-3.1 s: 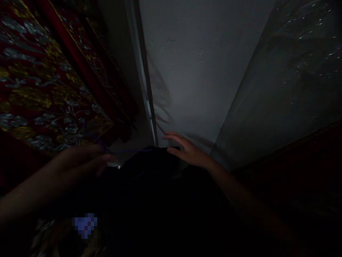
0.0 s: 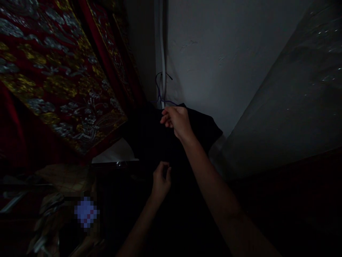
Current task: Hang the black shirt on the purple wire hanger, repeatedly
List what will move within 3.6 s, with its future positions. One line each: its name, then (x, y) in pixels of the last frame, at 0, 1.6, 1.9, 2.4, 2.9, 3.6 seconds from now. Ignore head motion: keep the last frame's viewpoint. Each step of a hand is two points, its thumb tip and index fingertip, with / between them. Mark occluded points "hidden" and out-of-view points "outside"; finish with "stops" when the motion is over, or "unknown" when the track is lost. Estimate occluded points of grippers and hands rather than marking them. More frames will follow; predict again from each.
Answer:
black shirt: (163, 157) (163, 167) (169, 180) (175, 197) (159, 188) (160, 175)
right hand: (164, 109)/(163, 115) (172, 155)/(171, 162) (181, 158)/(179, 163) (184, 149)/(179, 150) (170, 125)/(166, 127) (179, 127)/(186, 134)

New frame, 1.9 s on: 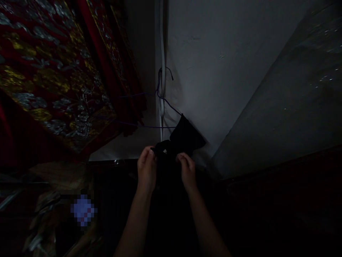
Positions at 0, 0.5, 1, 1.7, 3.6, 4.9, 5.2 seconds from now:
black shirt: (167, 178) (172, 195) (157, 186) (158, 173) (164, 158) (175, 151) (168, 154)
purple wire hanger: (155, 107) (155, 107) (155, 107) (155, 107) (159, 99) (193, 84) (172, 92)
left hand: (153, 150)/(156, 151) (168, 167)/(169, 170) (146, 161)/(145, 164) (119, 143)/(121, 146) (133, 108)/(133, 108) (129, 134)/(141, 137) (131, 142)/(132, 141)
right hand: (179, 156)/(177, 162) (182, 147)/(177, 149) (168, 123)/(165, 125) (178, 125)/(185, 132) (217, 106)/(197, 112) (233, 108)/(226, 110) (216, 112)/(211, 114)

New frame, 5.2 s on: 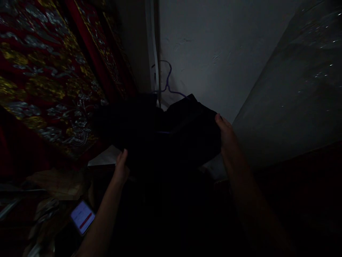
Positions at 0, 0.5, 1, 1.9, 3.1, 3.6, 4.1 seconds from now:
black shirt: (166, 157) (164, 164) (153, 165) (158, 159) (160, 168) (156, 168) (154, 177)
purple wire hanger: (167, 95) (160, 105) (162, 108) stops
left hand: (129, 146)/(130, 145) (134, 155)/(129, 150) (138, 169)/(137, 166) (159, 172)/(158, 169) (159, 123)/(161, 126) (142, 110)/(143, 116) (123, 155)/(122, 156)
right hand: (212, 113)/(207, 114) (214, 118)/(207, 119) (164, 161)/(160, 177) (158, 174)/(159, 181) (163, 130)/(164, 139) (162, 139)/(160, 147) (165, 159)/(165, 167)

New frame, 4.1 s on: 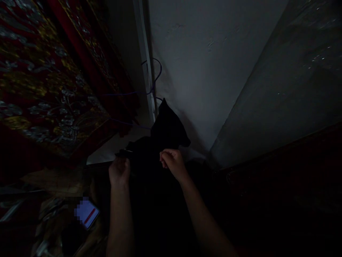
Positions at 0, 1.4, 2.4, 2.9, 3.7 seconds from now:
black shirt: (152, 171) (169, 179) (155, 186) (154, 181) (170, 165)
purple wire hanger: (150, 104) (150, 104) (150, 104) (150, 104) (157, 100)
left hand: (120, 152)/(120, 152) (159, 161)/(159, 166) (130, 159)/(128, 161) (117, 145)/(110, 154) (132, 116)/(138, 115)
right hand: (162, 153)/(162, 160) (172, 111)/(175, 120) (175, 122)/(183, 130) (177, 124)/(187, 133) (211, 120)/(210, 105)

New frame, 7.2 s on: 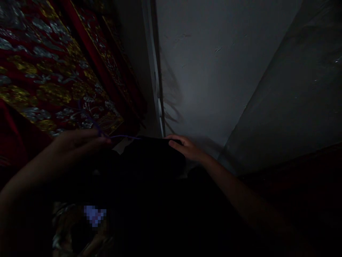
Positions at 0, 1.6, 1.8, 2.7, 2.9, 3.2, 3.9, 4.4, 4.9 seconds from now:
black shirt: (142, 186) (170, 160) (170, 161) (163, 157) (166, 157) (161, 156) (162, 161) (157, 162) (161, 188)
purple wire hanger: (104, 137) hidden hidden (152, 107) stops
left hand: (109, 139)/(104, 144) (159, 146)/(147, 143) (154, 148)/(148, 144) (164, 171)/(163, 164) (164, 169)/(165, 169) (165, 165)/(166, 168) (157, 117)/(158, 118) (123, 149)/(126, 147) (147, 154)/(147, 153)

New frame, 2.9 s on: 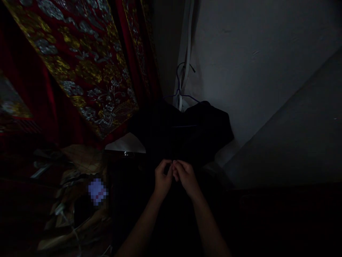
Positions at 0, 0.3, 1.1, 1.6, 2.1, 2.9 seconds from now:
black shirt: (176, 153) (172, 152) (176, 157) (167, 157) (168, 182) (174, 179)
left hand: (172, 165)/(173, 165) (173, 162)/(173, 164) (180, 112)/(180, 113) (135, 138)/(138, 137) (159, 147)/(159, 147) (156, 159)/(158, 157)
right hand: (172, 159)/(174, 169) (185, 122)/(186, 130) (182, 120)/(182, 130) (176, 158)/(177, 167) (178, 156)/(178, 160) (183, 120)/(187, 129)

